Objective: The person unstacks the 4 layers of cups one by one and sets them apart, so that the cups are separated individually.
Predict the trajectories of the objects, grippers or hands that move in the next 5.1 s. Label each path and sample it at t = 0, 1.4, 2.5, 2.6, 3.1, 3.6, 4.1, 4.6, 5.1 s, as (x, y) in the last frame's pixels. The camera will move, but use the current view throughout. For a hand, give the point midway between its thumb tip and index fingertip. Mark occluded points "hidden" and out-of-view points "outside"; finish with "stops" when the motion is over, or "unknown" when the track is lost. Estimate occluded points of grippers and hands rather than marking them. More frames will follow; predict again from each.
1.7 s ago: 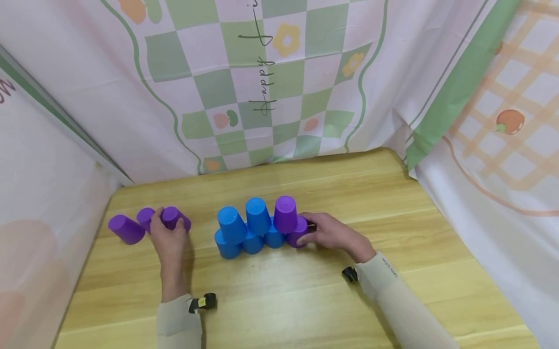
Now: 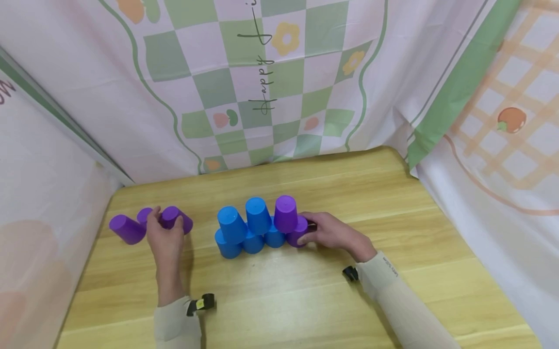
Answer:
left hand: (179, 213) (187, 205) (210, 204) (213, 205) (234, 209) (244, 214) stops

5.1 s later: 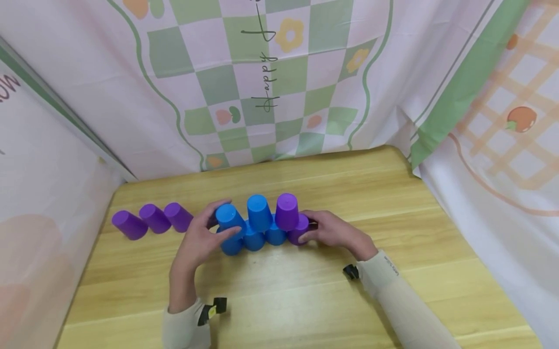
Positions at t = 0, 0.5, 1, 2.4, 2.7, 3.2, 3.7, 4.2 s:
blue plastic cup: (230, 218) (223, 218) (213, 218) (179, 226) (174, 230) (164, 235) (143, 241) (133, 246)
left hand: (246, 214) (240, 212) (229, 211) (194, 219) (188, 224) (177, 229) (155, 234) (141, 239)

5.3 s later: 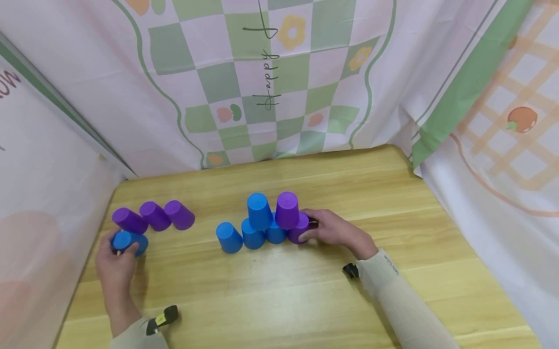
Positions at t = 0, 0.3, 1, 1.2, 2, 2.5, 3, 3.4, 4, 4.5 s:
left hand: (136, 238) (136, 235) (134, 233) (127, 232) (160, 211) (223, 205) (255, 205) (264, 206) (270, 208) (271, 207)

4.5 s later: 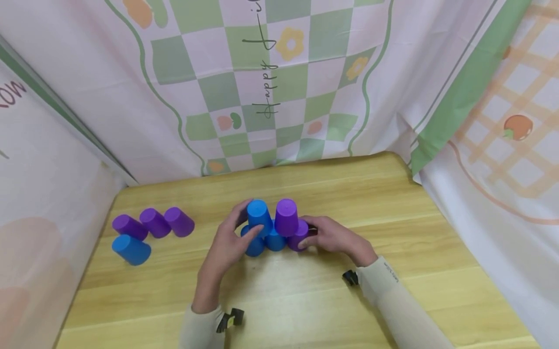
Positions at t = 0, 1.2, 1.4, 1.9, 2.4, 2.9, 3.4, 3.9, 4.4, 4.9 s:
blue plastic cup: (259, 216) (224, 212) (215, 215) (193, 218) (183, 221) (174, 225) (166, 228) (162, 230) (163, 235) (160, 241)
left hand: (270, 213) (234, 209) (227, 210) (205, 214) (193, 217) (184, 221) (176, 221) (172, 224) (171, 229) (167, 235)

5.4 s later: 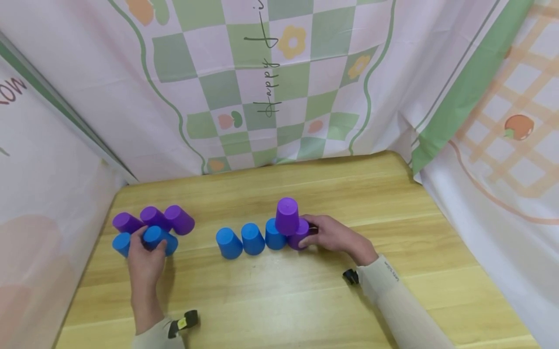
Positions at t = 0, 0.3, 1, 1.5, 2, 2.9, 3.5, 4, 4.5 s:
left hand: (164, 235) (163, 234) (159, 228) (161, 215) (198, 204) (257, 205) (286, 209) (300, 209) (300, 210)

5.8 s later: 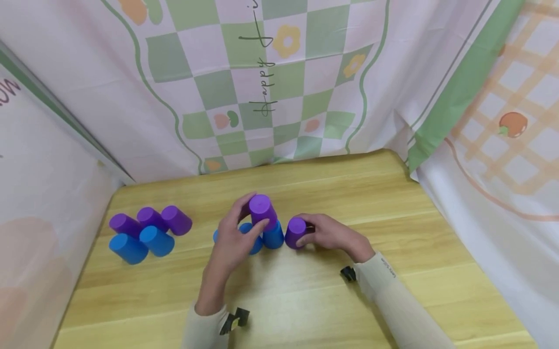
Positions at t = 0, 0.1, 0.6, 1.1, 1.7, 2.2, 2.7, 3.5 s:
purple plastic cup: (263, 211) (259, 211) (222, 208) (208, 210) (192, 220) (183, 226) (180, 233) (171, 240)
left hand: (274, 207) (269, 207) (231, 203) (215, 206) (199, 214) (190, 220) (187, 228) (178, 237)

